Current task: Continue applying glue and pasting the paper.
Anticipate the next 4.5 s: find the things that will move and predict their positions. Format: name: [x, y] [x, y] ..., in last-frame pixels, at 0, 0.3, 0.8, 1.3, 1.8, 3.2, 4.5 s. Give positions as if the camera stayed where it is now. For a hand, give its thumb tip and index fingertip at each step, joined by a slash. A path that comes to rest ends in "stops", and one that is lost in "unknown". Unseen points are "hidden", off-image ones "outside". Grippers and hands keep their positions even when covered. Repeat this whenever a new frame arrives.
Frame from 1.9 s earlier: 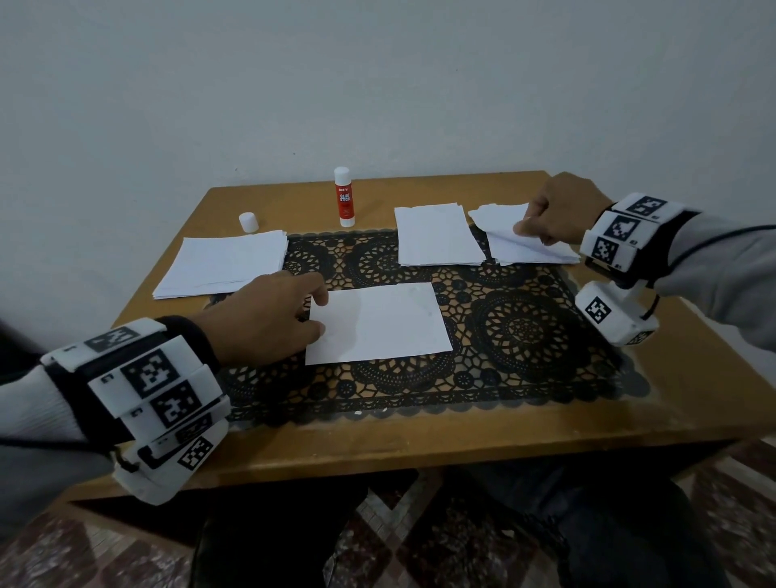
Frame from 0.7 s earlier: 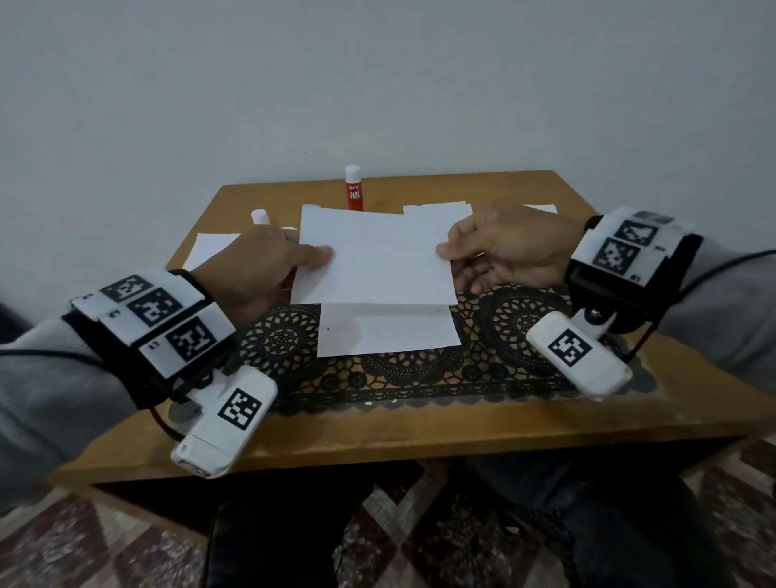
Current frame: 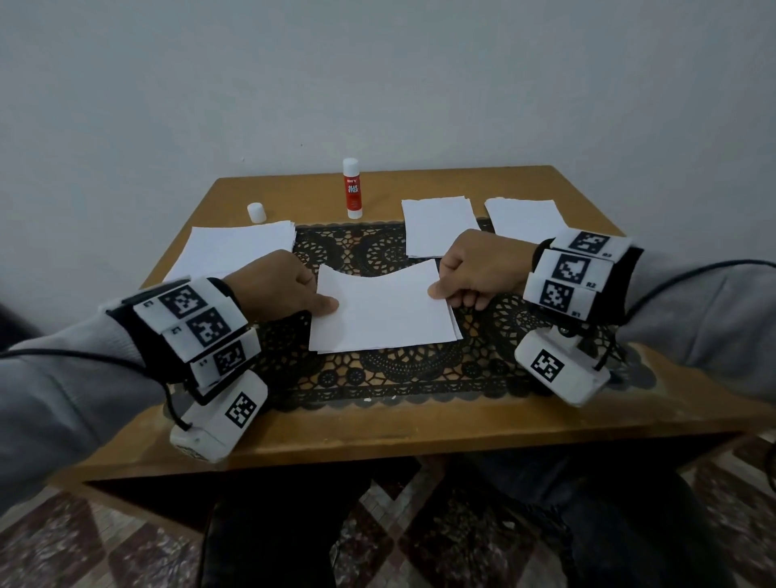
left hand: [337, 302]/[302, 308] [338, 295]/[302, 312] [341, 299]/[305, 307] [343, 304]/[304, 306] [343, 309]/[308, 313] [361, 350]/[357, 287] [376, 330]/[358, 275]
right hand: [428, 293]/[448, 300] [432, 286]/[450, 294] [432, 288]/[450, 295] [432, 288]/[451, 295] [433, 294]/[452, 299] [410, 320]/[408, 272] [407, 332]/[406, 270]

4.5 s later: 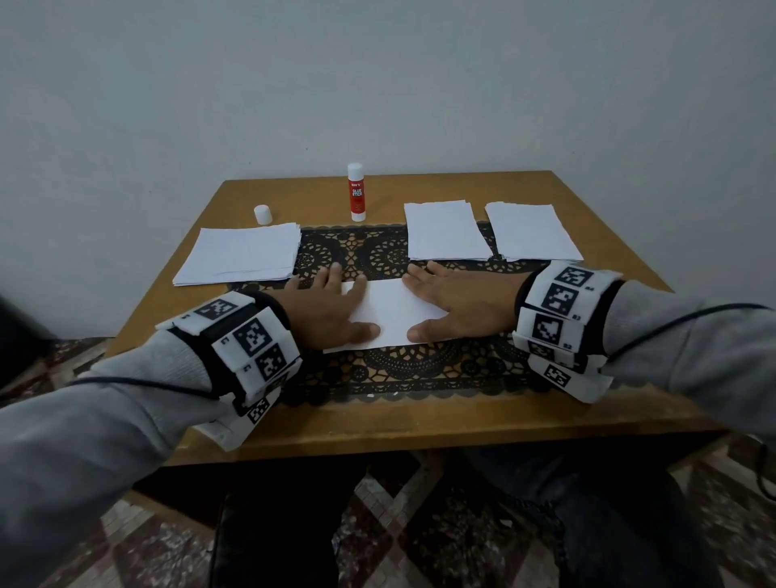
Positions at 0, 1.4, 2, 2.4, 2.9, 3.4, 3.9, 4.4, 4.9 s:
left hand: [379, 329]/[361, 276] [337, 311]/[351, 269] [359, 321]/[363, 276] [368, 320]/[364, 276] [371, 327]/[384, 288] [360, 319]/[382, 301] [342, 289]/[359, 287] [330, 285]/[343, 293] [358, 315]/[346, 282]
right hand: [409, 332]/[408, 272] [412, 322]/[406, 269] [408, 322]/[404, 275] [404, 332]/[404, 277] [401, 317]/[408, 304] [409, 314]/[411, 304] [419, 299]/[446, 307] [433, 286]/[456, 296] [427, 288]/[455, 290]

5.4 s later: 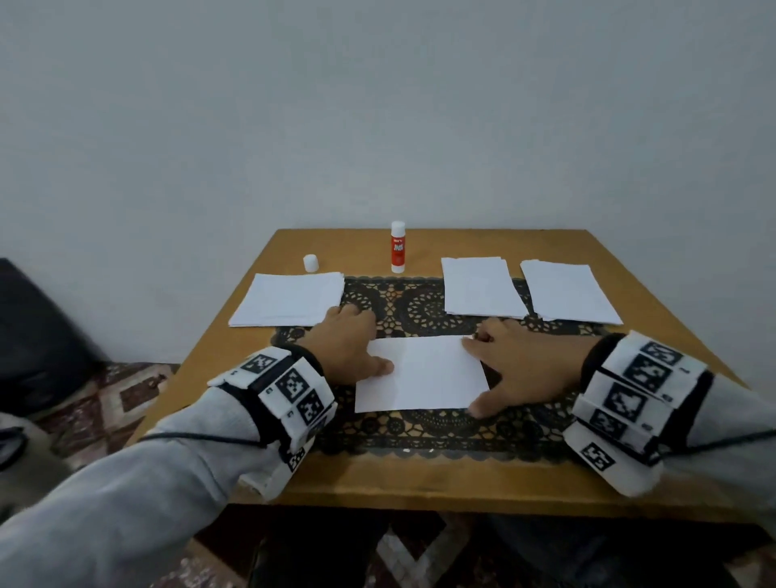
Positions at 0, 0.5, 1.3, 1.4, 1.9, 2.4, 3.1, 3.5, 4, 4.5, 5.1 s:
white paper sheet: [421, 373] [417, 376] [309, 292] [297, 291] [287, 290] [291, 297] stops
left hand: [392, 361]/[374, 333] [364, 337]/[364, 338] [265, 287]/[262, 272] [252, 286]/[245, 267] [251, 280]/[252, 278] [262, 323]/[270, 295] [377, 285]/[387, 272] [470, 308]/[472, 280] [468, 296]/[466, 302] [468, 296]/[460, 293] [466, 292]/[454, 289]
right hand: [465, 409]/[466, 340] [474, 415]/[463, 340] [363, 301]/[366, 304] [352, 297]/[353, 303] [331, 290]/[342, 298] [314, 324]/[326, 306] [469, 289]/[480, 297] [503, 275]/[513, 283] [515, 277]/[527, 282] [511, 274]/[516, 279] [500, 309]/[516, 270]

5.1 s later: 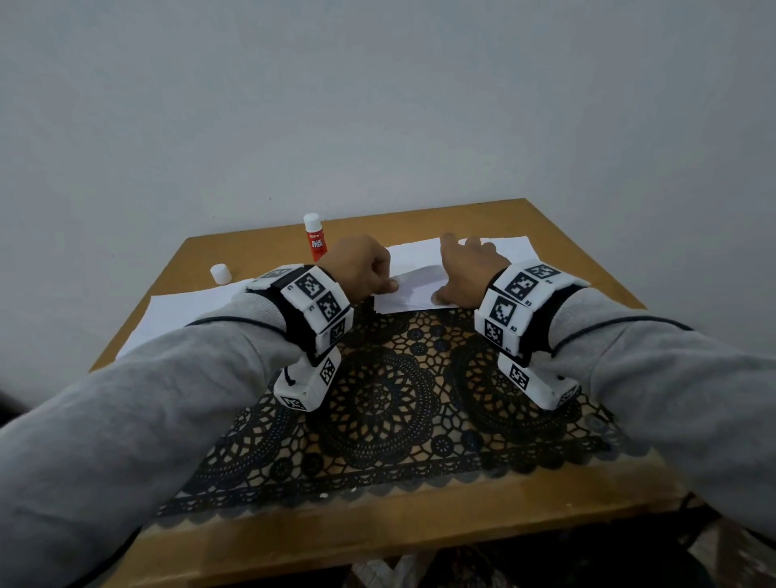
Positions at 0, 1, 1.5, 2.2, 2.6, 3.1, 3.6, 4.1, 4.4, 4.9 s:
red and white glue stick: [316, 241] [316, 241] [316, 241] [316, 241] [316, 241] [314, 243] [301, 341] [312, 334] [362, 326] [416, 291]
white paper sheet: [416, 259] [324, 371] [353, 396] stops
left hand: [395, 285]/[379, 285] [244, 363]/[264, 382] [270, 368]/[293, 389] [313, 435]/[347, 383] [315, 446]/[344, 386] [330, 459]/[341, 383] [346, 483]/[355, 390] [348, 481]/[355, 390] [350, 478]/[355, 388] [342, 424]/[374, 373]
right hand: [435, 298]/[448, 252] [431, 300]/[446, 261] [433, 299]/[448, 264] [383, 254]/[390, 246] [295, 259]/[322, 241] [308, 259]/[322, 246] [287, 335]/[298, 336] [296, 344]/[309, 337] [345, 338]/[360, 328] [396, 293]/[413, 288]

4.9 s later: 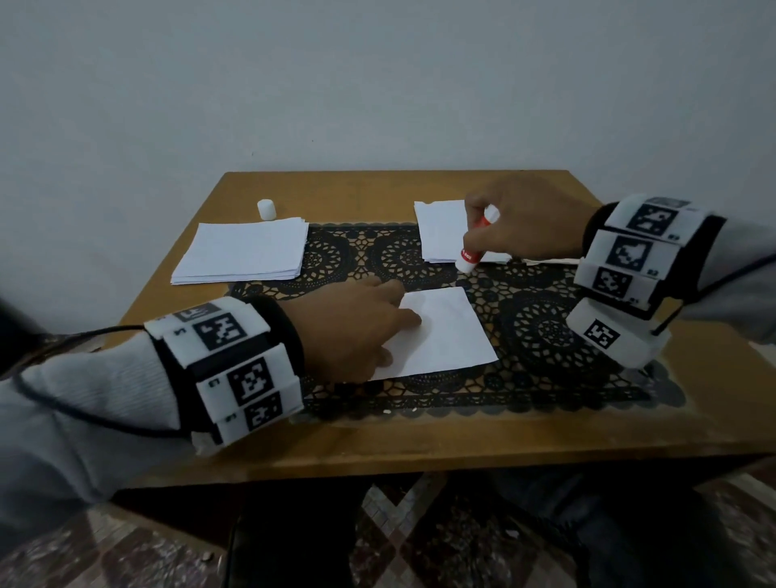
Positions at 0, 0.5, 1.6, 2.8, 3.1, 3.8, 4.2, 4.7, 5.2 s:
red and white glue stick: [478, 240] [466, 270] [508, 293] [524, 289] [529, 286] [524, 282] [525, 284] [510, 280] [464, 263]
white paper sheet: [422, 333] [422, 333] [422, 333] [422, 333] [422, 333] [422, 333] [422, 333] [403, 330] [390, 332]
left hand: [400, 355]/[429, 314] [403, 352]/[439, 302] [392, 359]/[390, 295] [418, 364]/[404, 290] [420, 352]/[402, 292] [422, 369]/[399, 290] [423, 363]/[407, 298] [391, 310]/[427, 298] [385, 330]/[384, 310]
right hand: [461, 239]/[477, 236] [448, 272]/[463, 271] [499, 277]/[514, 288] [519, 273]/[533, 285] [522, 271]/[536, 283] [520, 266]/[533, 277] [520, 270]/[534, 281] [506, 265]/[522, 276] [449, 253]/[468, 260]

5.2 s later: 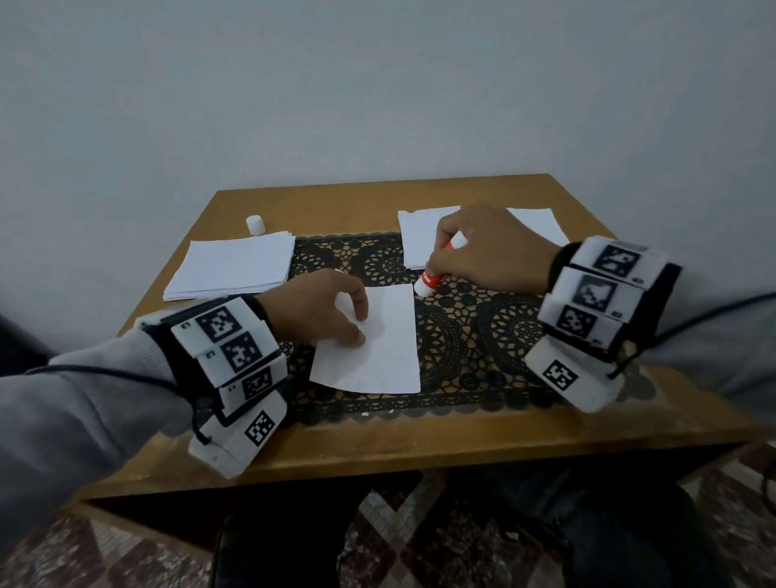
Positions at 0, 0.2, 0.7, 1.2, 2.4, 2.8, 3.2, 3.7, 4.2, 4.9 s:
red and white glue stick: [436, 269] [416, 268] [405, 283] [406, 344] [431, 267] [409, 273] [412, 290] [455, 290] [464, 180] [373, 201]
white paper sheet: [370, 338] [369, 340] [369, 342] [368, 342] [366, 317] stops
left hand: [366, 336]/[365, 317] [369, 338]/[374, 308] [370, 338]/[384, 299] [369, 339]/[382, 299] [343, 326]/[359, 304] [355, 330]/[367, 298] [357, 330]/[369, 298] [357, 332]/[360, 298] stops
right hand: [422, 260]/[440, 266] [400, 260]/[411, 262] [391, 281]/[403, 283] [381, 341]/[398, 344] [418, 253]/[434, 263] [396, 271]/[410, 274] [395, 289]/[413, 291] [460, 297]/[455, 282] [449, 184]/[462, 174] [367, 214]/[377, 195]

